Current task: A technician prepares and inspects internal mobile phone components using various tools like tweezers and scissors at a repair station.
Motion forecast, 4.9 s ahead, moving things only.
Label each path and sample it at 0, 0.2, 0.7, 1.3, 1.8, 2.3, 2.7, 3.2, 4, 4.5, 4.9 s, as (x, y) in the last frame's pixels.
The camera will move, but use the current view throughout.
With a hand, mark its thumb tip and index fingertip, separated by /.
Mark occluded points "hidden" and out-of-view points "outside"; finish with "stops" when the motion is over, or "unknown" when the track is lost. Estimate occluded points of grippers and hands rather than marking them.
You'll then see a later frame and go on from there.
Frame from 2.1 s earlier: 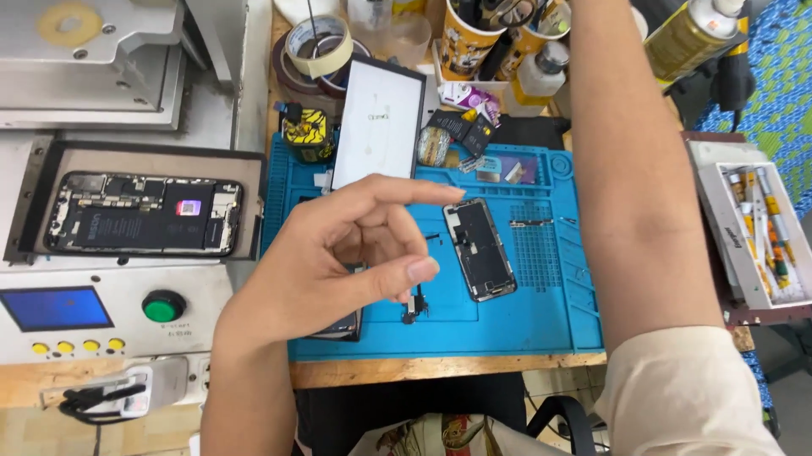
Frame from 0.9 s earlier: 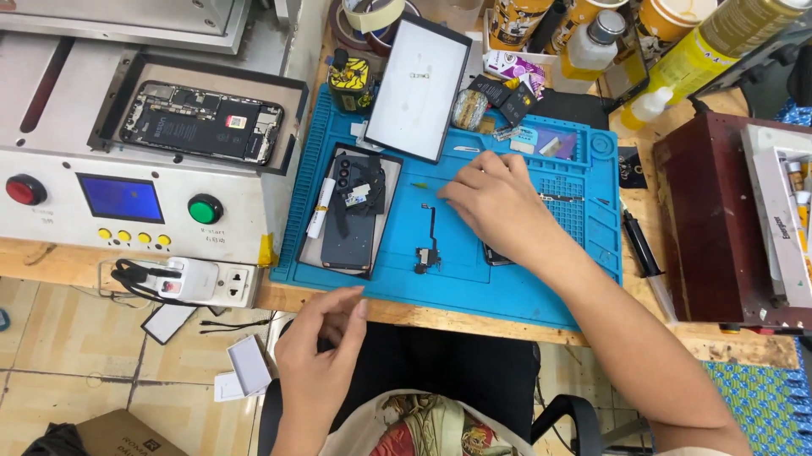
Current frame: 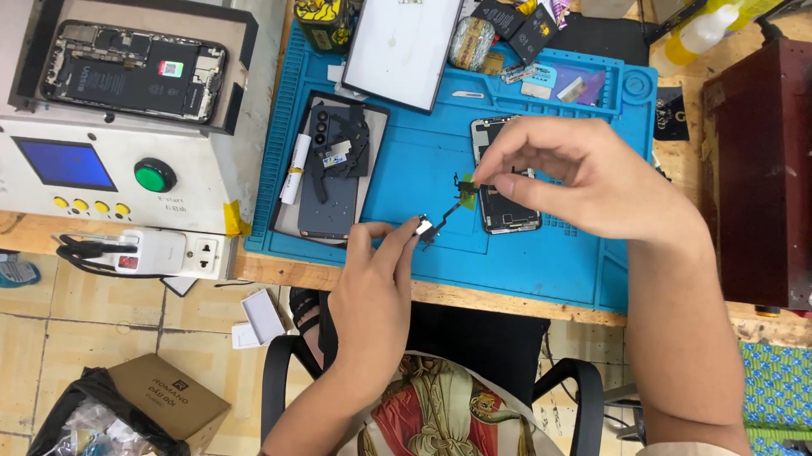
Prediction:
black earpiece speaker flex cable: (433, 229) (431, 229) (432, 230) (431, 241) (432, 247) (436, 246) (429, 250) stops
flex cable with yellow-green film: (467, 187) (467, 186) (451, 178) (468, 233) (470, 244) (474, 218) (460, 223) (425, 200) (429, 202) (434, 195) (430, 201)
left hand: (414, 244)/(413, 217) (405, 243)/(404, 214) (409, 244)/(407, 228) (405, 249)/(411, 233) (411, 249)/(421, 232) (419, 252)/(429, 230) (453, 243)/(431, 208) (420, 220)/(417, 206) (408, 220)/(426, 208) (402, 222)/(423, 210) (412, 222)/(419, 210)
right hand: (495, 184)/(477, 177) (496, 182)/(479, 174) (467, 185)/(457, 182) (517, 207)/(525, 200) (521, 215)/(532, 209) (500, 175)/(486, 182) (493, 180)/(482, 185) (482, 182)/(449, 171) (470, 192)/(467, 188) (472, 181)/(468, 178) (468, 190)/(465, 187)

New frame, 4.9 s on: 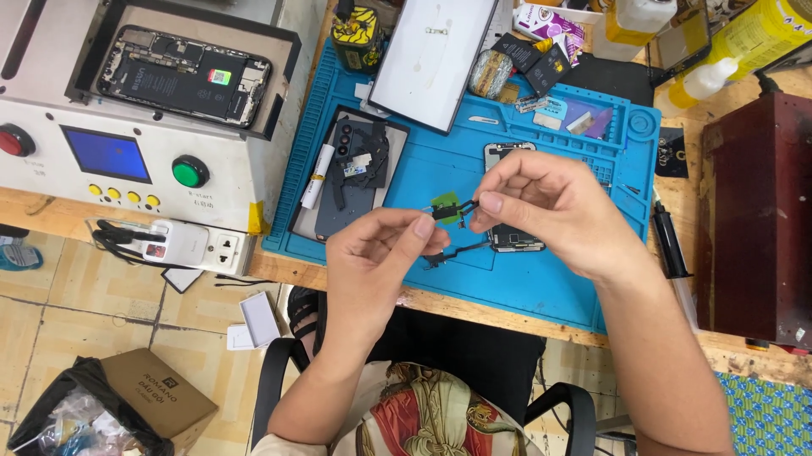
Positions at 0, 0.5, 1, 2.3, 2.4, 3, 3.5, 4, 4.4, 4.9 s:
black earpiece speaker flex cable: (441, 257) (441, 257) (441, 257) (438, 248) (439, 247) (438, 248) (429, 243) (425, 227) (433, 230) (435, 226)
left hand: (429, 226)/(436, 217) (441, 231)/(445, 220) (418, 239)/(416, 208) (417, 257)/(418, 225) (418, 257)/(416, 223) (419, 256)/(418, 232) (412, 255)/(415, 231) (403, 238)/(404, 217) (411, 241)/(412, 215) (414, 238)/(415, 214)
right hand: (482, 201)/(479, 198) (469, 222)/(467, 218) (469, 210)/(467, 209) (457, 222)/(450, 227) (457, 223)/(450, 228) (457, 223)/(450, 230) (457, 223)/(450, 230) (462, 229)/(455, 228) (468, 226)/(464, 227) (467, 223)/(463, 227)

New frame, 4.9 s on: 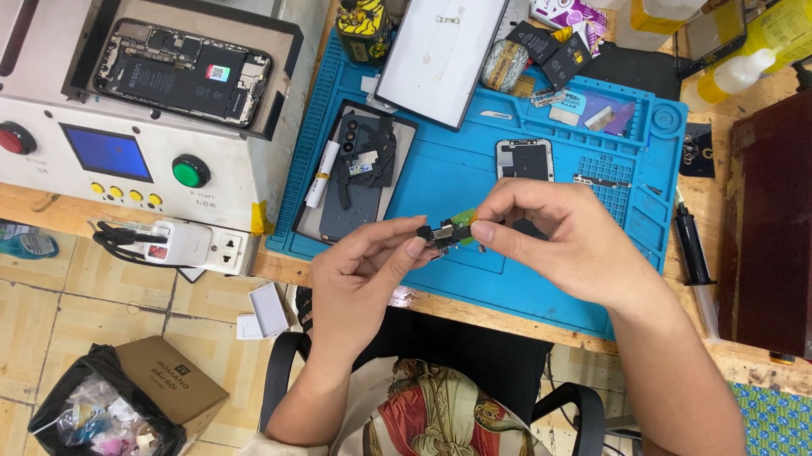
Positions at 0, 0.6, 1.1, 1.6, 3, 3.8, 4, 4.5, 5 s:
black earpiece speaker flex cable: (441, 234) (443, 237) (441, 241) (428, 253) (435, 250) (444, 244) (442, 245) (436, 251) (442, 257)
flex cable with yellow-green film: (464, 224) (462, 252) (458, 266) (468, 177) (443, 209) stops
left hand: (420, 247)/(421, 221) (417, 253)/(418, 224) (411, 259)/(416, 229) (391, 271)/(393, 240) (406, 273)/(405, 243) (420, 272)/(415, 239) (425, 269)/(413, 240) (418, 271)/(414, 245) (419, 272)/(428, 252)
right hand: (475, 232)/(471, 236) (467, 259)/(457, 245) (461, 264)/(452, 257) (470, 187)/(467, 177) (438, 265)/(442, 254) (448, 250)/(464, 207) (447, 249)/(459, 208) (436, 252)/(441, 227) (567, 128)/(554, 122)

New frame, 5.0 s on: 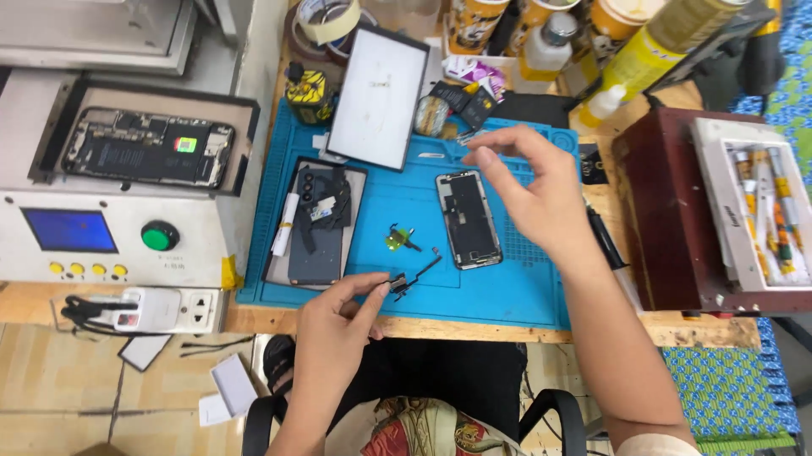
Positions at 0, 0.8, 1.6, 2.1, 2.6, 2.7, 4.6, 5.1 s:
cream masking tape roll: (329, 18) (298, 16) (300, 9) outside outside outside (328, 40) hidden
dark brown tape roll: (308, 34) (308, 34) (297, 23) outside outside outside hidden hidden
thin double-sided tape roll: hidden hidden hidden (297, 41) hidden hidden (303, 301) outside
left hand: (386, 292)/(391, 274) (355, 320)/(355, 297) (356, 321)/(354, 299) (255, 207)/(238, 173) (329, 33)/(336, 12) (335, 42)/(345, 21) (270, 398)/(322, 321) outside
right hand: (480, 154)/(470, 151) (333, 39)/(324, 12) (302, 65)/(326, 37) (306, 20)/(324, 10) outside outside (338, 60)/(329, 36) outside

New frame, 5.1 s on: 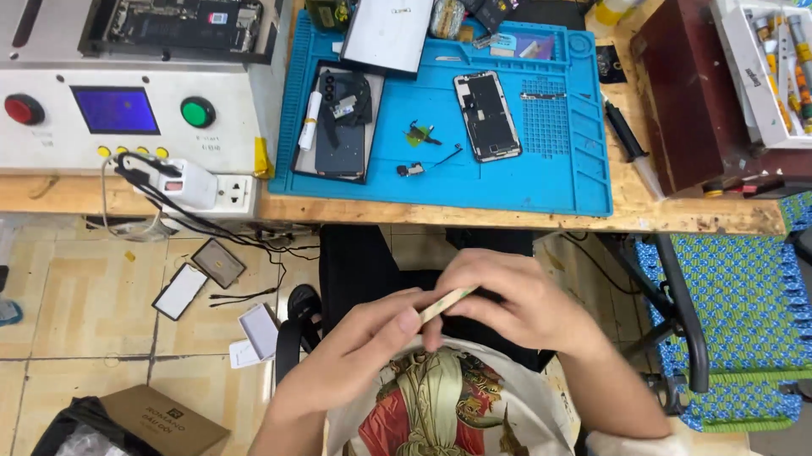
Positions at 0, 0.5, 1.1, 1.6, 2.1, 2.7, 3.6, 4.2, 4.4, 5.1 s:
thin double-sided tape roll: (445, 303) (483, 348) (494, 329) (451, 375) (455, 381) (413, 372) (383, 376) (420, 389) (425, 381) (423, 389)
gold-handled scissors: hidden hidden hidden hidden hidden hidden hidden (539, 360) (514, 365) (512, 359)
left hand: (415, 310)/(454, 307) (460, 368)/(481, 336) (484, 351)/(484, 322) (432, 358)/(440, 356) (450, 361)/(451, 338) (398, 357)/(394, 343) (380, 347)/(378, 343) (433, 377)/(431, 348) (436, 373)/(435, 345) (439, 382)/(439, 355)
right hand: (453, 319)/(434, 292) (493, 345)/(486, 316) (496, 325)/(501, 312) (455, 388)/(446, 367) (449, 390)/(456, 367) outside outside (552, 397)/(534, 350) (533, 404)/(508, 368) (531, 383)/(499, 362)

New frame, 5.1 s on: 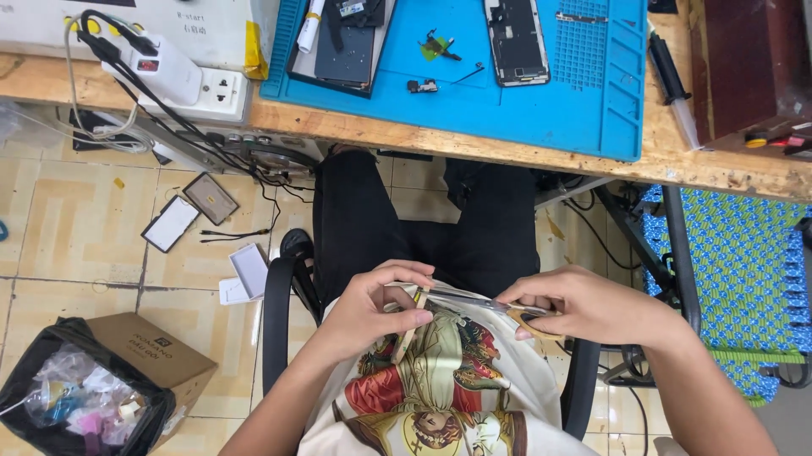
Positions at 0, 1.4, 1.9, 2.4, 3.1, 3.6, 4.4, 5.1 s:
thin double-sided tape roll: (411, 323) (386, 323) outside outside hidden hidden hidden hidden
gold-handled scissors: (505, 308) (432, 253) outside outside (467, 264) (451, 245) (426, 353) (420, 340)
small cut piece of tape: hidden hidden hidden hidden (416, 297) (398, 290) (345, 294) (349, 298)
left hand: (429, 316)/(431, 290) (325, 297)/(320, 262) (298, 253)/(299, 247) (310, 255)/(316, 248) (382, 310)/(384, 300) (391, 303)/(391, 279) (341, 298)/(357, 281) (347, 303)/(360, 286)
right hand: (524, 328)/(493, 306) (412, 280)/(425, 253) outside outside (419, 290)/(441, 262) (407, 284)/(422, 258) (429, 405)/(398, 364) (419, 391)/(393, 342)

